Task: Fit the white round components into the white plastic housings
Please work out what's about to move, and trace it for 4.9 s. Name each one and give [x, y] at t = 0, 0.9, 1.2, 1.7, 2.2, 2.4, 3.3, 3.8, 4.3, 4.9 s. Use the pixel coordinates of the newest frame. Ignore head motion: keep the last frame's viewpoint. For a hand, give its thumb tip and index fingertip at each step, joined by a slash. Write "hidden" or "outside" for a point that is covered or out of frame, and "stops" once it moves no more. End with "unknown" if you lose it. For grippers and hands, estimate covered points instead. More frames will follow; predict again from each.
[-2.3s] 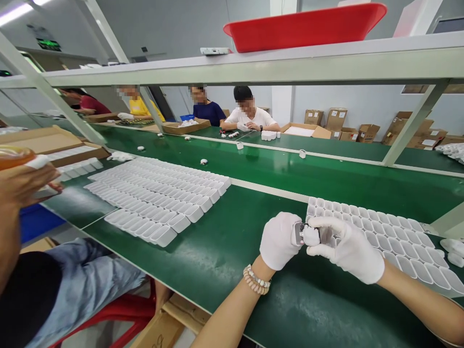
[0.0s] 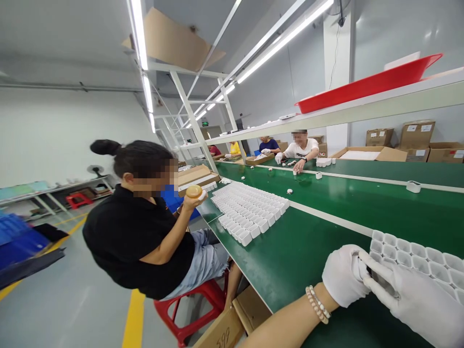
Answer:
white plastic housing: [360, 268] [358, 268] [361, 275] [361, 277] [362, 273] [364, 274] [371, 267] [367, 262] [365, 249] [400, 239]
white round component: hidden [361, 271] [364, 278] [362, 280] [362, 276] [364, 277] hidden hidden hidden hidden
left hand: [375, 277]/[366, 268] [373, 277]/[359, 243] [364, 261]/[364, 262] [375, 281]/[364, 264] [374, 273]/[361, 251] [358, 244]/[353, 266] [393, 303]/[373, 251] [382, 289]/[357, 260] [374, 264]/[356, 244] [373, 271]/[369, 272]
right hand: [380, 278]/[355, 265] [360, 277]/[355, 255] [365, 280]/[359, 263] [364, 281]/[360, 282] [361, 281]/[371, 294] [367, 282]/[368, 287] [372, 259]/[365, 261] [354, 254]/[366, 270] [357, 234]/[366, 245] [390, 213]/[395, 210]

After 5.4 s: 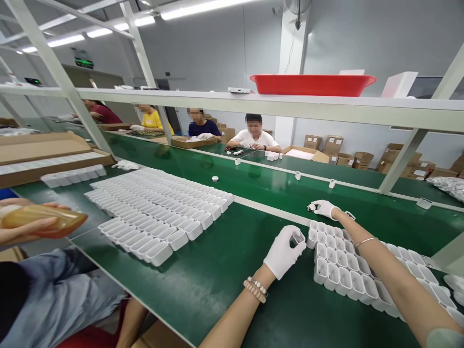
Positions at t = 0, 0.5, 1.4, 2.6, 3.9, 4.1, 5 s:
white plastic housing: [298, 238] [290, 233] [300, 246] [302, 249] [306, 269] [308, 264] [361, 227]
white round component: [312, 207] [332, 207] [352, 253] [334, 250] hidden hidden hidden
left hand: [303, 244]/[301, 240] [299, 242]/[292, 225] [309, 254]/[311, 232] [310, 260]/[314, 235] [310, 276]/[310, 268] [316, 271]/[315, 257] [305, 245]/[306, 252]
right hand: [311, 202]/[312, 199] [317, 199]/[315, 199] [330, 257]/[326, 258] [324, 258]/[316, 256] [311, 273]/[312, 279] [317, 265]/[315, 272] [295, 202]/[296, 197]

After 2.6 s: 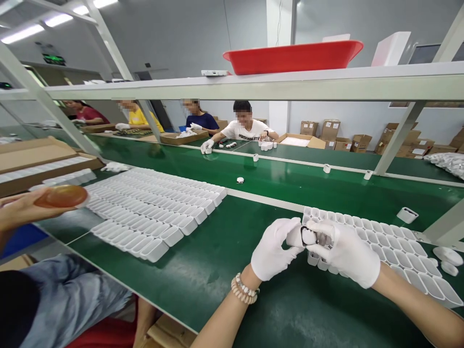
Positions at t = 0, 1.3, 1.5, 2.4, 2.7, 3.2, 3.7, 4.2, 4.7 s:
white plastic housing: [295, 235] [300, 252] [302, 248] [354, 209] stops
white plastic housing: hidden hidden hidden [298, 225] [295, 229] [291, 227] [293, 227] [307, 241] [307, 243]
white round component: [240, 180] [240, 180] [240, 180] [240, 180] [264, 187] [285, 190] [373, 200] [357, 252] [343, 250]
left hand: [300, 245]/[301, 221] [301, 260]/[301, 252] [306, 254]/[306, 242] [297, 230]/[299, 237] [297, 232]/[298, 231] [296, 230]/[293, 224] [297, 233]/[293, 221] [310, 248]/[310, 230] [307, 250]/[311, 233]
right hand: [312, 242]/[305, 241] [301, 257]/[302, 262] [306, 250]/[304, 256] [288, 190]/[289, 185] [270, 186]/[272, 183] [284, 186]/[286, 185] [348, 196]/[346, 194] [327, 253]/[317, 231] [325, 260]/[322, 254]

